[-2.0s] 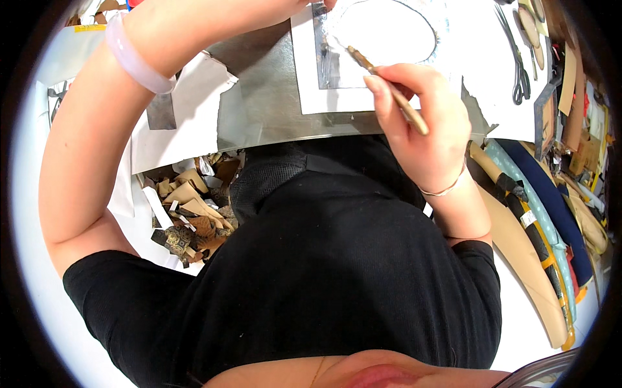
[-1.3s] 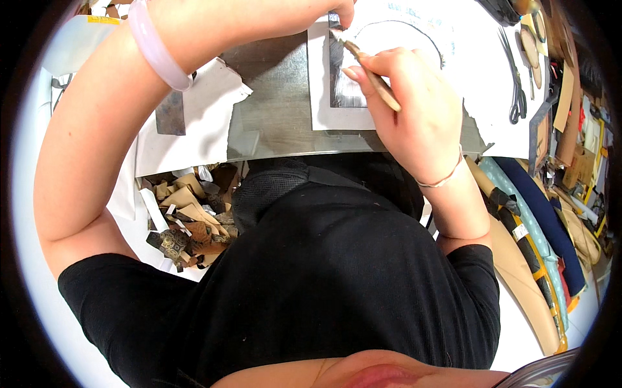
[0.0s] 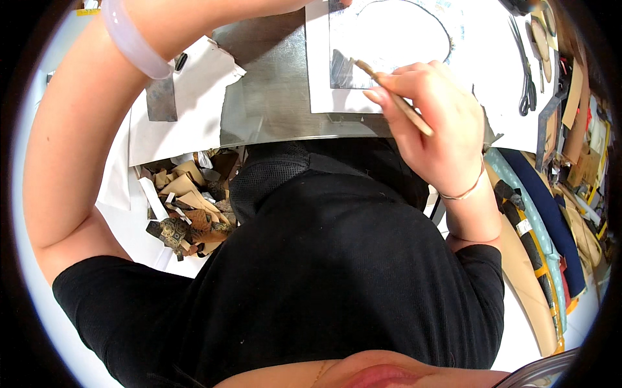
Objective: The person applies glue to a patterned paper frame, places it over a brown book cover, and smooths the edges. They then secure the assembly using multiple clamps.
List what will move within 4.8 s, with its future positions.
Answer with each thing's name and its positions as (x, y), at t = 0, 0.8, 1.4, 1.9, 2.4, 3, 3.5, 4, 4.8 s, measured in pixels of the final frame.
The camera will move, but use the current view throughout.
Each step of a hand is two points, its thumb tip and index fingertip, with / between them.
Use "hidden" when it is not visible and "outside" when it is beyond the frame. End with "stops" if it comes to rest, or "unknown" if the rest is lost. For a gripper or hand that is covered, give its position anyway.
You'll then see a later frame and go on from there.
wooden glue brush: (392, 94) (397, 116) (438, 139) (459, 130) (330, 27) outside stops
left hand: outside (335, 30)/(329, 3) (334, 33)/(344, 3) (320, 27)/(343, 1) (365, 13)/outside unknown
right hand: (361, 108)/(386, 103) (385, 122)/(405, 118) (416, 142)/(442, 141) (442, 139)/(460, 135) unknown

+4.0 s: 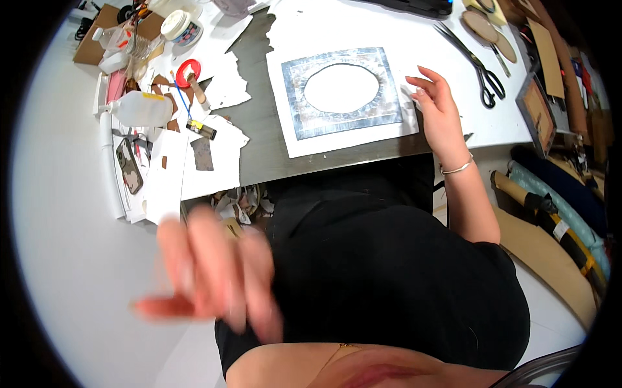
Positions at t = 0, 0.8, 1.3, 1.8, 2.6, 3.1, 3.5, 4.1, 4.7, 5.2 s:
blue floral frame with oval cutout: (342, 90) (339, 92) (342, 89) (336, 44) (311, 80) (265, 108) (264, 114) (273, 109) (288, 120) (300, 120)
left hand: (142, 304)/(181, 277) (273, 125)/(279, 117) (270, 122)/(276, 117) (254, 125)/(265, 117) (188, 78)/(282, 88) (238, 116)/(291, 82) (302, 141)/(303, 94) (279, 103)/(292, 83) (312, 149)/(320, 120) (328, 183)/(330, 129)
right hand: (420, 91)/(419, 70) (412, 87)/(406, 77) (418, 62)/(372, 71) outside/(304, 6) outside/(287, 54) (326, 38)/(251, 109) (333, 51)/(248, 106) (365, 83)/(261, 109) (364, 83)/(329, 82) outside

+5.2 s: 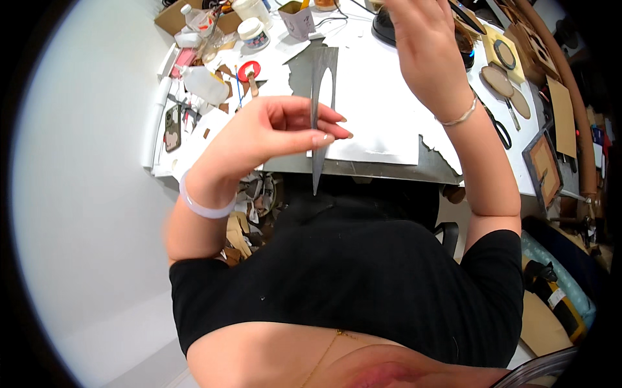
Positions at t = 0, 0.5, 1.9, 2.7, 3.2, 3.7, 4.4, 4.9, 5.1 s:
blue floral frame with oval cutout: (322, 112) (321, 82) (238, 108) (238, 95) (236, 46) (269, 29) (271, 46) (252, 64) (290, 93)
left hand: (326, 143)/(338, 118) (313, 170)/(328, 135) (163, 175)/(163, 146) (159, 164)/(154, 140) (163, 115)/(164, 88) (202, 91)/(215, 53) (183, 120)/(193, 79) (223, 157)/(232, 99) (297, 188)/(307, 153)
right hand: (396, 24)/outside (358, 197)/(305, 134) (408, 17)/outside (422, 27)/(288, 0) (376, 88)/outside (254, 136)/outside (406, 25)/(481, 2) (482, 61)/(461, 69) (379, 102)/(361, 74)

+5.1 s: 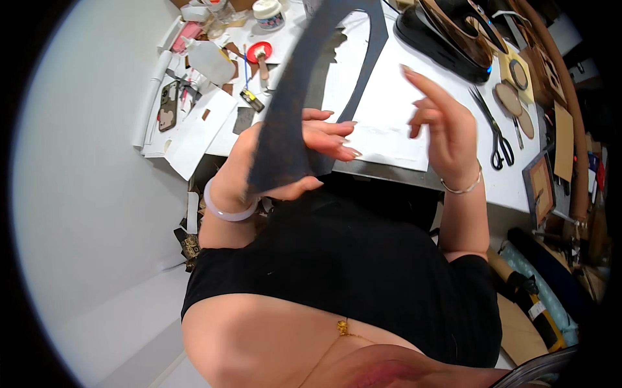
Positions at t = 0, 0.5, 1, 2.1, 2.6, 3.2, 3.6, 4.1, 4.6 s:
blue floral frame with oval cutout: (326, 82) (303, 98) (202, 111) (182, 144) (170, 159) (112, 198) (140, 129) (232, 72) (235, 75)
white paper sheet: (377, 121) (377, 121) (381, 121) (369, 134) (361, 149) (286, 121) stops
brown box-like book cover: (539, 184) (539, 184) (539, 184) (539, 184) (539, 184) (539, 184) (539, 184) (540, 188) (552, 194)
left hand: (323, 190)/(334, 151) (315, 179)/(326, 139) (222, 180)/(207, 138) (193, 208)/(180, 167) (177, 222)/(164, 183) (134, 254)/(114, 226) (136, 196)/(129, 158) (212, 165)/(206, 113) (216, 157)/(210, 107)
right hand: (419, 109)/(402, 75) (385, 125)/(361, 97) (407, 185)/(421, 143) (393, 182)/(394, 154) (381, 181)/(375, 170) (290, 155)/(277, 142) (529, 204)/(524, 202) (540, 210)/(533, 211) (539, 222)/(552, 217)

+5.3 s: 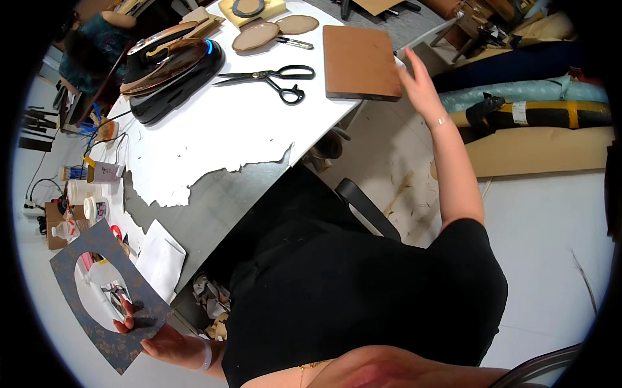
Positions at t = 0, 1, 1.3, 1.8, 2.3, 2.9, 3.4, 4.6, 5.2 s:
blue floral frame with oval cutout: (105, 294) (104, 285) (100, 281) (111, 318) (120, 318) (125, 266) (169, 210) (197, 178) (185, 179)
brown box-like book cover: (361, 62) (352, 60) (356, 51) (325, 40) (199, 185) (193, 184) stops
left hand: (135, 334)/(114, 313) (129, 330)/(111, 306) (130, 334)/(108, 309) (145, 359)/(122, 342) (149, 366)/(130, 350) (134, 329)/(119, 299) (146, 268)/(153, 228) (192, 243)/(138, 203) (163, 224)/(162, 214)
right hand: (384, 74)/(404, 46) (394, 78)/(393, 97) (396, 63)/(400, 81) (399, 46)/(396, 54) (228, 113)/(243, 122) (206, 100)/(211, 96) (217, 228)/(191, 209) (233, 195)/(214, 188) (225, 197)/(203, 191)

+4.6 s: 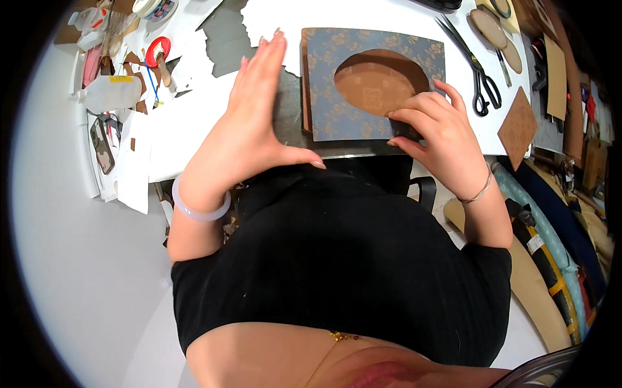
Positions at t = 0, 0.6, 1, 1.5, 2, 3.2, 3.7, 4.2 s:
blue floral frame with oval cutout: (379, 84) (383, 80) (387, 83) (391, 83) (403, 84) (373, 84) (380, 82) (379, 81)
white paper sheet: (190, 124) (190, 124) (190, 124) (190, 124) (211, 139) hidden hidden hidden
left hand: (318, 149)/(290, 41) (300, 96)/(303, 82) (149, 120)/(156, 103) (110, 263)/(110, 263) (212, 178)/(202, 162) (348, 150)/(358, 112) (330, 151)/(313, 43) (314, 162)/(278, 74)
right hand: (403, 141)/(399, 119) (407, 143)/(407, 123) (409, 148)/(409, 127) (412, 141)/(411, 122) (419, 148)/(421, 131) (393, 141)/(391, 122) (401, 139)/(399, 117) (398, 135)/(397, 116)

